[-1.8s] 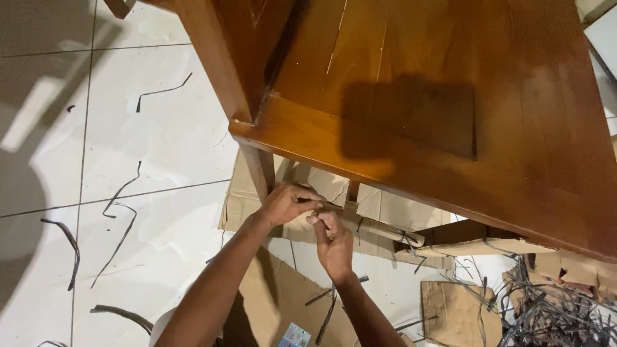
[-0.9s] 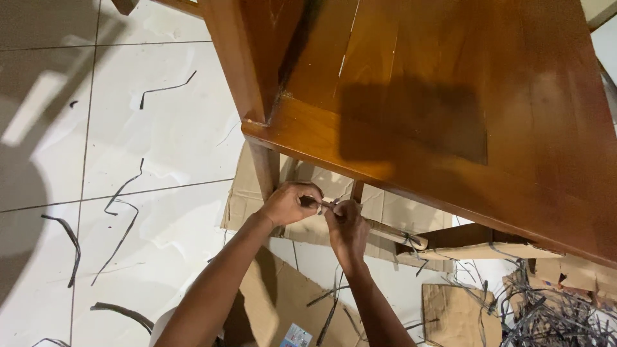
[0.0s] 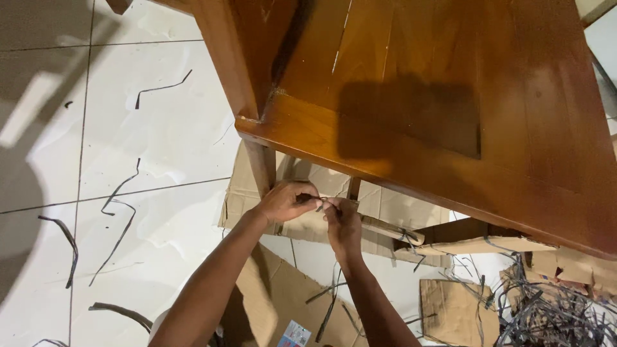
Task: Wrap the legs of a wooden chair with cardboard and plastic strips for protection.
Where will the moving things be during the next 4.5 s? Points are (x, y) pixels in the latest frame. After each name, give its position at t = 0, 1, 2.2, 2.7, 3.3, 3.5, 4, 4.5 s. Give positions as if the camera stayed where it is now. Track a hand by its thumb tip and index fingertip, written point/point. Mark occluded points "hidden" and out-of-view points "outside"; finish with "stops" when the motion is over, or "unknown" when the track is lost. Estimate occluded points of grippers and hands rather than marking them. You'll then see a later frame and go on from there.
black plastic strip: (321, 201) (316, 205) (316, 208) (316, 209) (317, 210) (317, 211) (315, 208) (308, 210)
left hand: (319, 199)/(319, 196) (318, 187)/(314, 193) (319, 186)/(316, 198) (316, 188)/(315, 198) (315, 197)/(313, 207) (313, 195)/(310, 208) (309, 209)/(307, 219) (303, 201)/(304, 208)
right hand: (327, 203)/(327, 203) (318, 229)/(312, 225) (319, 226)/(314, 229) (319, 226)/(315, 229) (323, 230)/(318, 219) (320, 229)/(318, 224) (321, 216)/(316, 209) (319, 219)/(311, 212)

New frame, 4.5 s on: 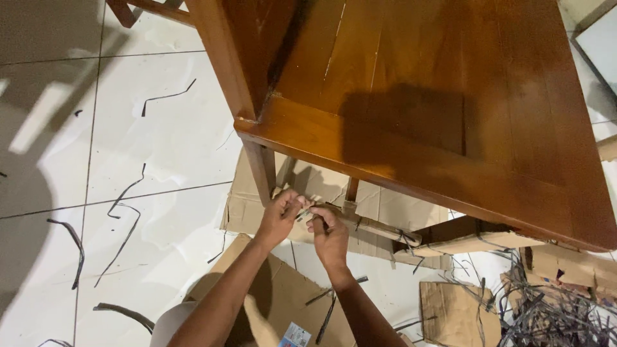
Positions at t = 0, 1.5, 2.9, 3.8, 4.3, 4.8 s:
right hand: (317, 218)/(310, 211) (319, 226)/(314, 221) (311, 207)/(312, 208) (318, 206)/(316, 210) stops

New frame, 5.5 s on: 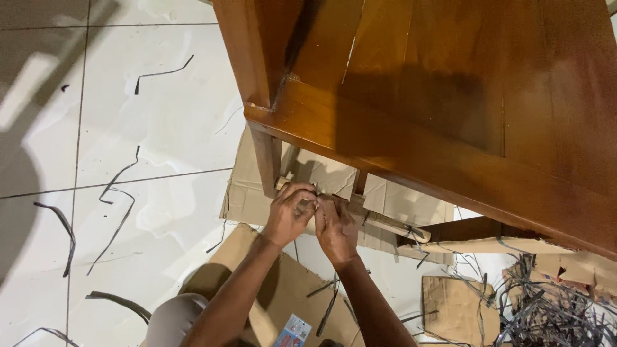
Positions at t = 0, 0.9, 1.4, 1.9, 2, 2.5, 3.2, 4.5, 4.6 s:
right hand: (318, 203)/(318, 202) (321, 205)/(320, 201) (325, 203)/(323, 201) (324, 204)/(321, 202) (325, 204)/(322, 203) (324, 205)/(324, 205) (325, 216)/(324, 216) (321, 221)/(321, 223) (320, 222)/(320, 225)

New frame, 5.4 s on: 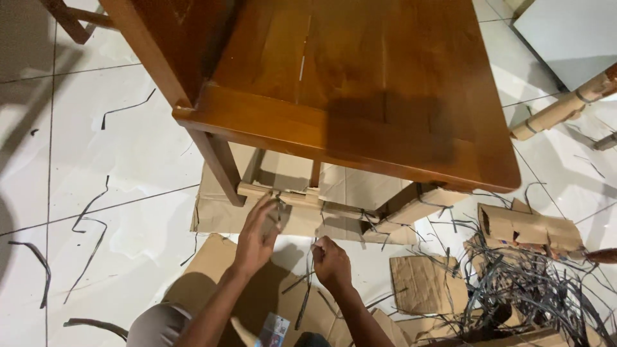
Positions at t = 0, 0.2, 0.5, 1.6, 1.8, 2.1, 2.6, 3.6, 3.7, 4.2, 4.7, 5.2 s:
folded cardboard piece: hidden hidden outside outside outside outside outside (392, 263) (343, 261) (213, 200) (224, 163) (226, 161)
left hand: (277, 225)/(276, 205) (280, 257)/(282, 245) (295, 293)/(301, 286) outside outside outside outside (341, 306)/(337, 274) (313, 299)/(303, 260) (236, 222)/(197, 191) (239, 177)/(209, 146) (244, 168)/(233, 148)
right hand: (315, 247)/(317, 249) (325, 261)/(325, 266) (337, 278)/(337, 283) outside outside outside outside (375, 307)/(373, 282) (335, 295)/(334, 265) (225, 225)/(232, 223) (235, 186)/(245, 194) (257, 191)/(264, 195)

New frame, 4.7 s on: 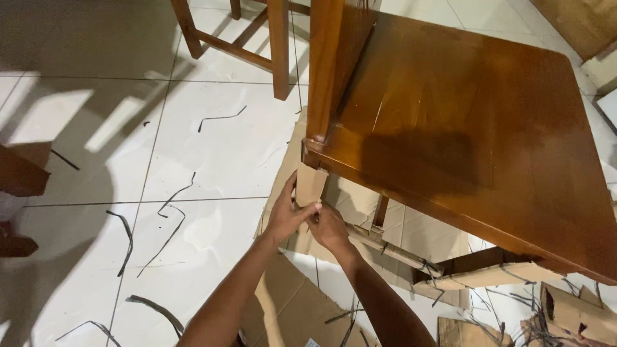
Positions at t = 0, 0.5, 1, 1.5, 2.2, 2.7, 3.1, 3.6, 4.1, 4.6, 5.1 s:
wooden chair: (443, 130) (443, 130) (443, 130) (433, 109) (480, 115) (502, 133) (488, 143) stops
folded cardboard piece: (308, 187) (307, 186) (302, 186) (309, 186) (350, 216) (383, 241) (381, 242) (367, 234) (374, 235) (377, 238) (384, 236)
black plastic strip: hidden hidden hidden hidden hidden hidden hidden outside outside (416, 330) (401, 239)
left hand: (323, 204)/(298, 170) (320, 195)/(313, 174) (316, 193)/(311, 181) (323, 194)/(315, 177) (360, 219)/(350, 206) (396, 243)/(376, 227) (397, 242)/(378, 228) (382, 240)/(349, 217) (392, 240)/(361, 221) (393, 248)/(371, 227) (394, 242)/(379, 227)
right hand: (308, 209)/(313, 218) (332, 219)/(334, 224) (437, 273)/(476, 288) (449, 251)/(473, 259) (430, 260)/(439, 259) (399, 286)/(403, 273) (366, 328)/(369, 321) outside outside (421, 323)/(419, 329) (404, 232)/(403, 233)

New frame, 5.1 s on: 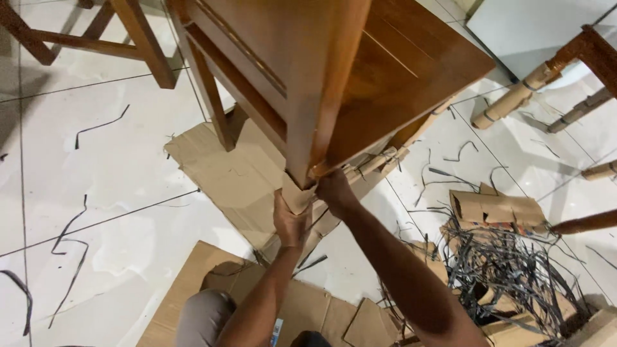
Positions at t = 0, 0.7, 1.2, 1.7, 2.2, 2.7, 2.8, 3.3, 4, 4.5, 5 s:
black plastic strip: (319, 196) (315, 193) (309, 198) (282, 179) (271, 178) (273, 185) (275, 188) (296, 206) (304, 207) (305, 215) (309, 213)
left hand: (308, 200)/(291, 191) (308, 202)/(293, 193) (306, 201)/(294, 193) (277, 168)/(287, 164) (277, 177)/(283, 172) (277, 187)/(284, 189) (279, 189)/(284, 193) (287, 204)/(293, 205) (297, 204)/(299, 207) (297, 203)/(296, 211) (309, 199)/(302, 207)
right hand: (319, 188)/(320, 189) (318, 192)/(313, 196) (293, 199)/(307, 197) (281, 198)/(293, 191) (288, 198)/(307, 174) (292, 209)/(307, 192) (296, 213)/(310, 190) (306, 209)/(307, 188) (318, 198)/(310, 204) (309, 233)/(308, 231) (308, 229)/(314, 225)

